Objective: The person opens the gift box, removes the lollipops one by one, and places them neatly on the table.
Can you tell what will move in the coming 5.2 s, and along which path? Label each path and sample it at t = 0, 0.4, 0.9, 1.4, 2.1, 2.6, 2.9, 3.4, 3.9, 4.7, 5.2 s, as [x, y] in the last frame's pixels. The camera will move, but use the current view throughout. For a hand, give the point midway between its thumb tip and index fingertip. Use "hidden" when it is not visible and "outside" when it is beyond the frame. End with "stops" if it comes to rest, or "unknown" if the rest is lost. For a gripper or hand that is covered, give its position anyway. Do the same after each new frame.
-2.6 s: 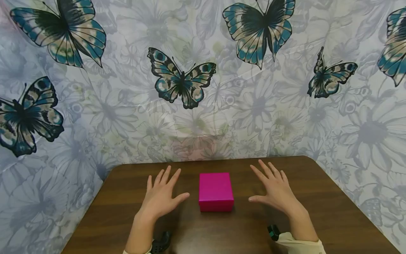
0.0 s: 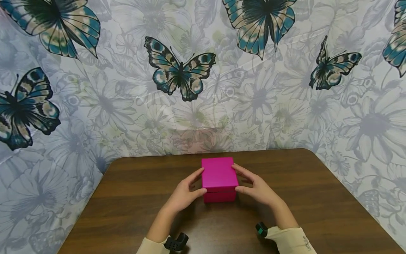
pink gift box lid: [219, 174] [220, 172] [223, 170] [224, 168] [223, 171] [215, 165] [211, 165] [199, 166] [182, 168] [168, 177] [169, 181]
left hand: [205, 180] [204, 177] [204, 175] [204, 174] [204, 174] [198, 170] [195, 169] [181, 166] [163, 166] [151, 172] [152, 177]
right hand: [234, 178] [235, 176] [238, 172] [243, 168] [241, 168] [236, 167] [229, 172] [214, 174] [197, 175] [182, 186] [182, 189]

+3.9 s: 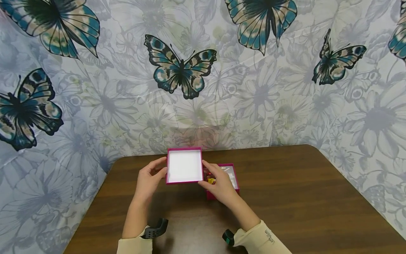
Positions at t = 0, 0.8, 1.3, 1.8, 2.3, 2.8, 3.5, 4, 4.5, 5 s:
pink gift box lid: [185, 166] [171, 176] [172, 180] [173, 184] [174, 186] [174, 193] stops
left hand: [166, 164] [153, 171] [154, 175] [156, 181] [156, 184] [156, 184] [149, 170] [174, 160] [205, 178] [214, 190]
right hand: [200, 173] [185, 184] [185, 187] [187, 190] [187, 194] [186, 194] [180, 190] [208, 165] [228, 170] [230, 181]

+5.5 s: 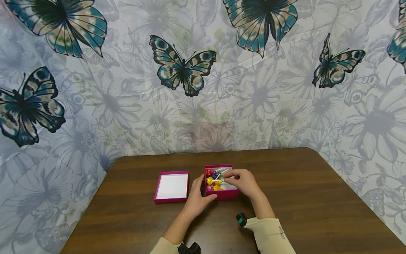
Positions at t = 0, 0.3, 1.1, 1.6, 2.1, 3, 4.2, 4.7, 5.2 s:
yellow lollipop: [212, 181] [212, 181] [215, 176] [232, 163] [241, 163] [249, 166] stops
right hand: [224, 181] [224, 180] [228, 173] [245, 163] [255, 164] [259, 170] [250, 175] [249, 170] [236, 164]

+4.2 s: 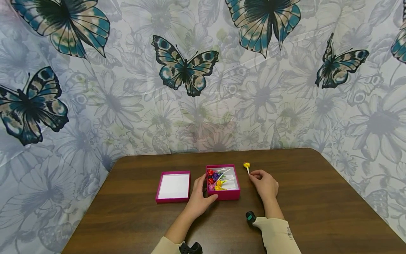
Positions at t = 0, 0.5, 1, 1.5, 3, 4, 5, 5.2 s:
red lollipop: [212, 173] [212, 173] [212, 173] [212, 173] [214, 171] [224, 163] [257, 162] [260, 164]
right hand: [252, 175] [251, 170] [238, 164] [227, 169] [227, 168] [238, 160] [271, 162] [273, 164]

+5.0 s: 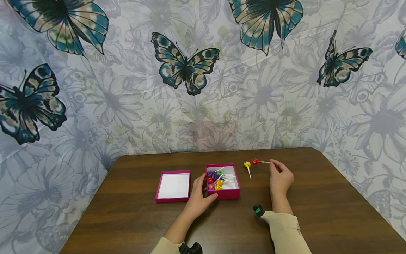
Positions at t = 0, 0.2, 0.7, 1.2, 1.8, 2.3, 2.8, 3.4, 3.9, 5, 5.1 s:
right hand: [272, 161] [274, 164] [272, 167] [265, 172] [262, 169] [258, 173] [258, 172] [259, 170] [251, 165] [223, 177] [222, 177]

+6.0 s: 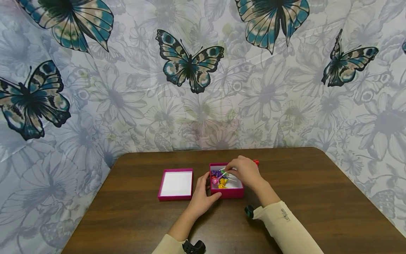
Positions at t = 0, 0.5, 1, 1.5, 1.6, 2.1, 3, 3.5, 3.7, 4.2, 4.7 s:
pink lollipop: [217, 180] [225, 169] [245, 156] [259, 154] [262, 155] [268, 161] [265, 166] stops
right hand: [227, 173] [238, 166] [260, 159] [274, 161] [276, 162] [279, 169] [276, 175] [274, 177] [273, 178] stops

